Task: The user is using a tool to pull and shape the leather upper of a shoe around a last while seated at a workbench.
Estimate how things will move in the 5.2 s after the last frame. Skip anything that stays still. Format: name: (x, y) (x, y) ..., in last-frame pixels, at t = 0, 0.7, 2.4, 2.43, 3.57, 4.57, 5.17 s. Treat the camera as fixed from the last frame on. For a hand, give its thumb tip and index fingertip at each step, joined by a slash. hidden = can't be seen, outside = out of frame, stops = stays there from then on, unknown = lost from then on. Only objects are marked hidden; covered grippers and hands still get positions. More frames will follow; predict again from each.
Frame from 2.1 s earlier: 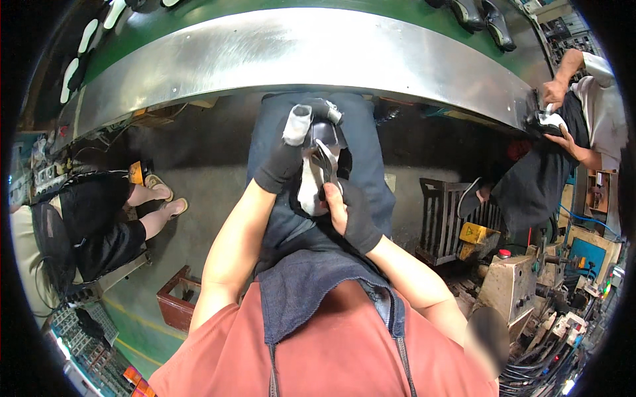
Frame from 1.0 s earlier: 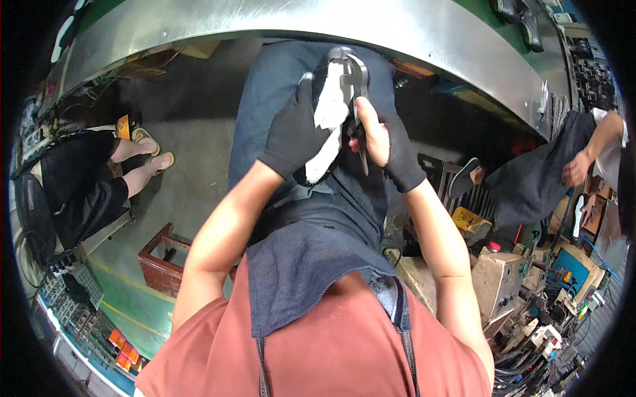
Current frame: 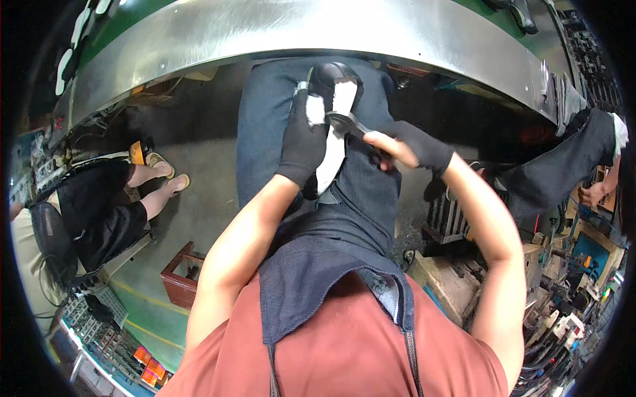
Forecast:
metal lasting pliers: (356, 128) (361, 165) (397, 178) (391, 176) (358, 151) (354, 141) (354, 144)
black leather shoe on last: (333, 127) (327, 131) (298, 161) (308, 143) (342, 116) stops
left hand: (321, 111)/(305, 90) (310, 181)/(300, 159) (301, 134)/(288, 72) (323, 133)/(306, 77) (322, 138)/(300, 110) (320, 123)/(324, 120) (321, 120)/(312, 101)
right hand: (367, 140)/(375, 148) (371, 181)/(379, 186) (397, 201)/(404, 208) (395, 201)/(402, 210) (371, 164)/(387, 163) (364, 159)/(377, 161) (360, 157)/(369, 154)

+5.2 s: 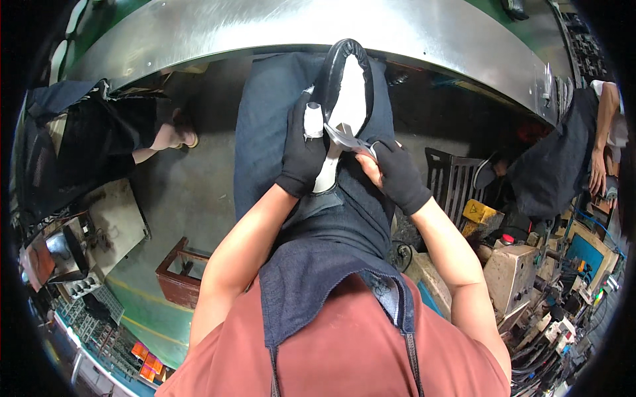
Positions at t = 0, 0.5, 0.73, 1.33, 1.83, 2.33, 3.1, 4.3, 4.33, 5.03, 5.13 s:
metal lasting pliers: (353, 144) (358, 138) (367, 136) (309, 214) (347, 162) (379, 174) (347, 124) (380, 172) (381, 173) (377, 187) (377, 181)
black leather shoe on last: (341, 114) (341, 116) (339, 116) (343, 118) (337, 120) (331, 119) (346, 122) outside stops
left hand: (319, 118)/(309, 97) (321, 120)/(312, 101) (330, 118)/(309, 94) (350, 158)/(313, 103) (346, 163)/(307, 100) (301, 107)/(317, 100) (324, 140)/(303, 107) (321, 42)/(317, 23) (306, 24)/(301, 6) outside outside
right hand: (359, 158)/(369, 154) (366, 156)/(375, 156) (378, 151)/(390, 147) (330, 226)/(352, 201) (358, 180)/(381, 167) (380, 186)/(375, 205) (347, 154)/(362, 151) (380, 184)/(371, 200) (381, 185)/(372, 200) (369, 196)/(364, 203) (371, 195)/(365, 203)

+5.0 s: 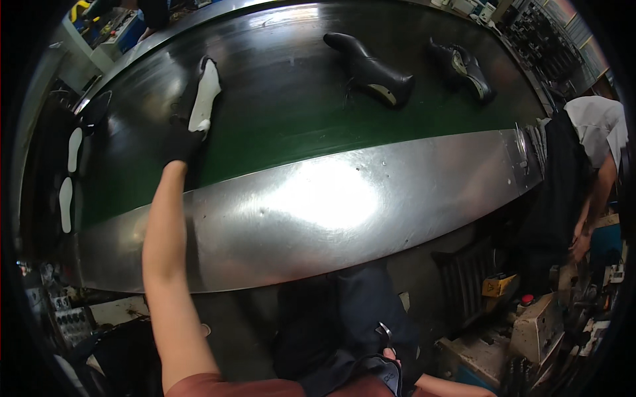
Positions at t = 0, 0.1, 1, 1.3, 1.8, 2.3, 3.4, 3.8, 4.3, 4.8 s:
metal lasting pliers: (386, 337) (383, 336) (372, 334) (339, 342) (349, 340) (356, 343) (338, 370) (346, 385) outside (351, 325)
black leather shoe on last: (204, 97) (205, 96) outside (320, 391) outside outside outside outside outside (332, 379)
left hand: (208, 124)/(183, 115) (209, 121)/(183, 120) (331, 328)/(327, 311) (297, 307)/(324, 301) (302, 327)/(345, 318) (320, 325)/(354, 317) (341, 385)/(339, 352) outside/(333, 380) (320, 349)/(329, 328) (319, 338)/(306, 311)
right hand: (380, 348)/(377, 352) (380, 350)/(377, 355) (377, 348)/(365, 347) (349, 355)/(338, 359) (353, 356)/(350, 362) (362, 353)/(352, 353) (341, 378)/(343, 372) outside/(364, 391) outside/(357, 387) (355, 326)/(351, 335)

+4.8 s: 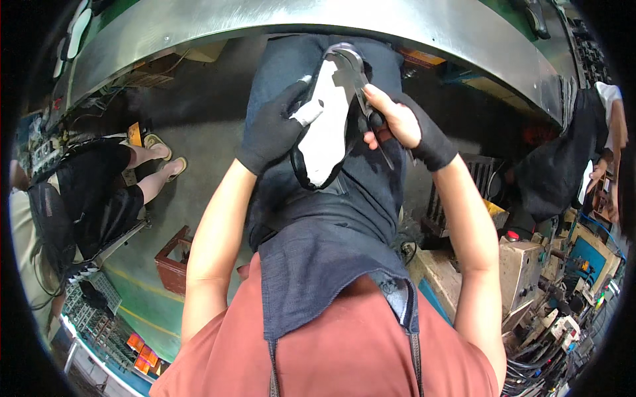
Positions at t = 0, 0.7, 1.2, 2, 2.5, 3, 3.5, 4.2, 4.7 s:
metal lasting pliers: (362, 91) (354, 112) (358, 119) (353, 159) (356, 151) (376, 155) (337, 162) (392, 163) (366, 132)
black leather shoe on last: (328, 119) (343, 111) (335, 112) (330, 119) (338, 108) (335, 118) (338, 112) (310, 109) (356, 98)
left hand: (315, 112)/(308, 82) (340, 146)/(310, 106) (321, 98)/(314, 86) (315, 169)/(310, 161) (322, 140)/(316, 123) (307, 163)/(314, 157) (331, 174)/(319, 149) (315, 93)/(281, 31) (350, 150)/(321, 99)
right hand: (368, 84)/(355, 114) (363, 126)/(389, 127) (363, 123)/(367, 151) (367, 170)/(376, 177) (371, 164)/(386, 164) (387, 170)/(394, 181) (344, 182)/(366, 169) (399, 187)/(406, 195) (377, 146)/(392, 149)

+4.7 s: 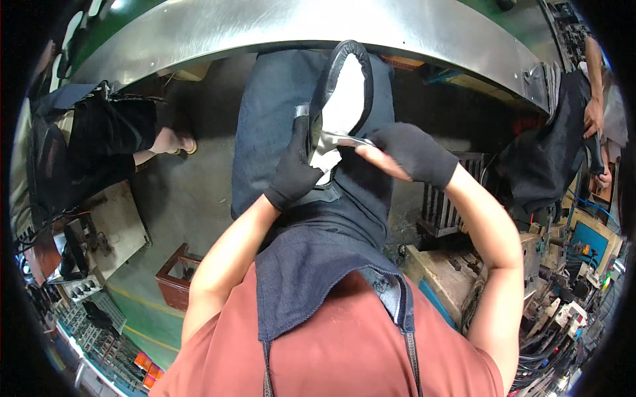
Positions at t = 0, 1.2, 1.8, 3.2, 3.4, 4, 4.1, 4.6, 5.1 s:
metal lasting pliers: (350, 140) (333, 155) (396, 102) (361, 146) (396, 118) (398, 97) (385, 103) (390, 144) (382, 148)
black leather shoe on last: (339, 107) (325, 98) (359, 104) (360, 98) (358, 99) (353, 103) (355, 101) (339, 89) outside
left hand: (337, 158)/(306, 111) (311, 96)/(316, 90) (347, 88)/(345, 89) (373, 135)/(339, 76) (374, 128)/(340, 73) (365, 95)/(358, 86) (365, 118)/(353, 84) (377, 61)/(363, 35) (402, 83)/(406, 67)
right hand: (362, 152)/(377, 154) (353, 169)/(369, 155) (407, 117)/(420, 120) (384, 151)/(399, 137) (404, 132)/(417, 129) (411, 120)/(417, 122) (403, 110)/(404, 108) (392, 156)/(383, 175) (384, 159)/(376, 177)

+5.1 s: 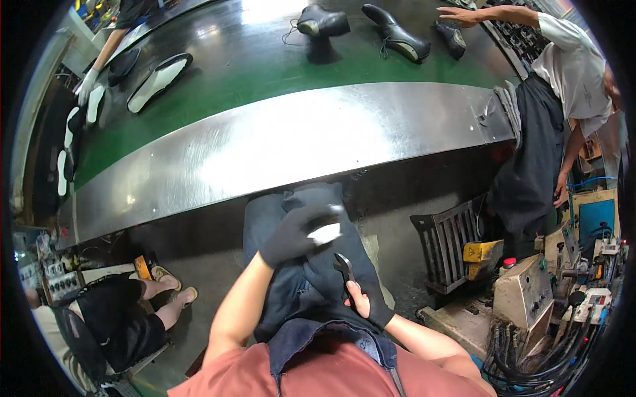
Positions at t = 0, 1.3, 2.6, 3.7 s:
metal lasting pliers: (346, 272) (347, 285) (316, 272) (332, 347)
black leather shoe on last: (159, 82) (169, 77) (268, 284) (272, 337)
left hand: (334, 234)/(337, 213) (168, 102)/(149, 102) (248, 208)/(278, 212) (240, 332)/(284, 292)
right hand: (347, 284)/(346, 297) (326, 241)/(326, 247) (324, 289)/(318, 284) (331, 348)/(334, 335)

